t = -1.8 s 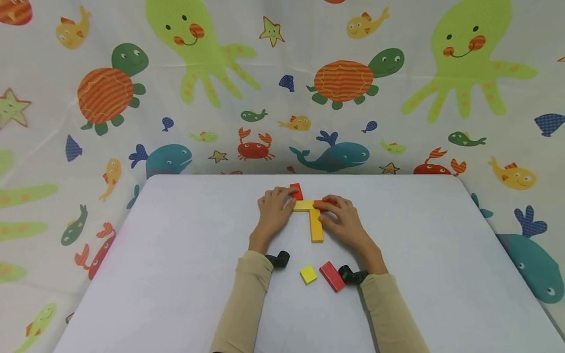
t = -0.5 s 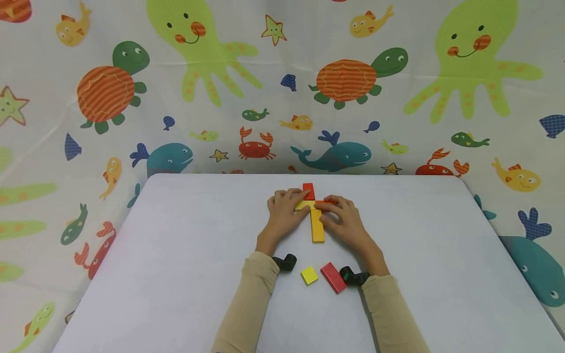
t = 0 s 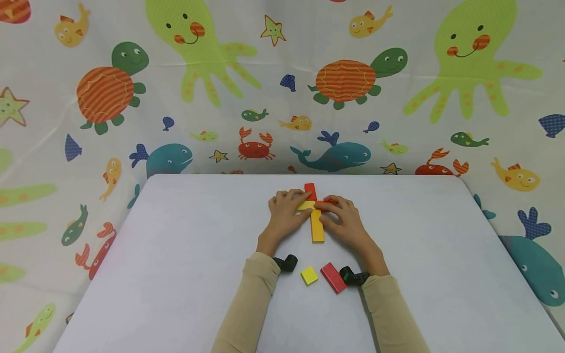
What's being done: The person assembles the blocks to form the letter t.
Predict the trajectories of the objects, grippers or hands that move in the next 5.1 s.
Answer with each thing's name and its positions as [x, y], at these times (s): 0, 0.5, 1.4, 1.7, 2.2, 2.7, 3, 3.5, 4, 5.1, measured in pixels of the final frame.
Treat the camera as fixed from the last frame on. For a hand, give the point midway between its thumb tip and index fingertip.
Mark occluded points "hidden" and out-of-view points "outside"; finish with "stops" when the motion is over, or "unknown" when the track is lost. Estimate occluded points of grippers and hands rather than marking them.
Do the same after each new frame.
right hand: [313, 213] [313, 213] [313, 209] [313, 209] [314, 208] [316, 212] [318, 221] [314, 249] [300, 273] [303, 277]

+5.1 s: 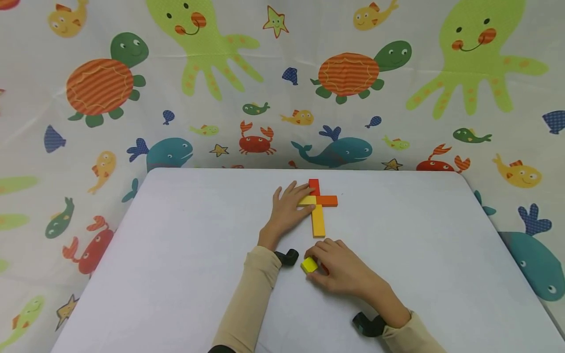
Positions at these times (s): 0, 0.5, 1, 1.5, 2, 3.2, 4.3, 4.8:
small yellow square block: [309, 265] [316, 254] [323, 248] [327, 245] stops
right hand: [303, 270] [310, 256] [318, 252] [322, 249] [322, 247] [322, 247] [332, 257] [330, 268]

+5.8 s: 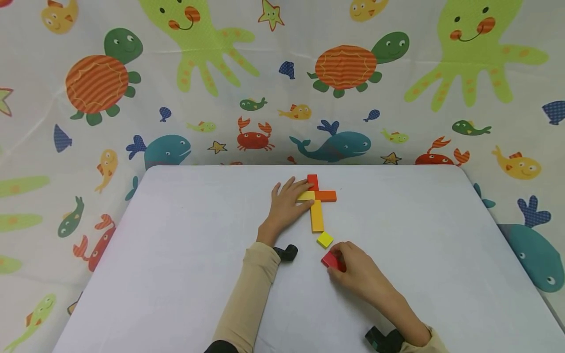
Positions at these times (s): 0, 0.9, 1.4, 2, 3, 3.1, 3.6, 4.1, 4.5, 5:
dark red rectangular block: [336, 264] [347, 247] stops
right hand: [327, 265] [339, 250] [338, 246] [337, 245] [326, 244] [326, 244] [326, 244] [329, 245] [329, 245] [323, 243]

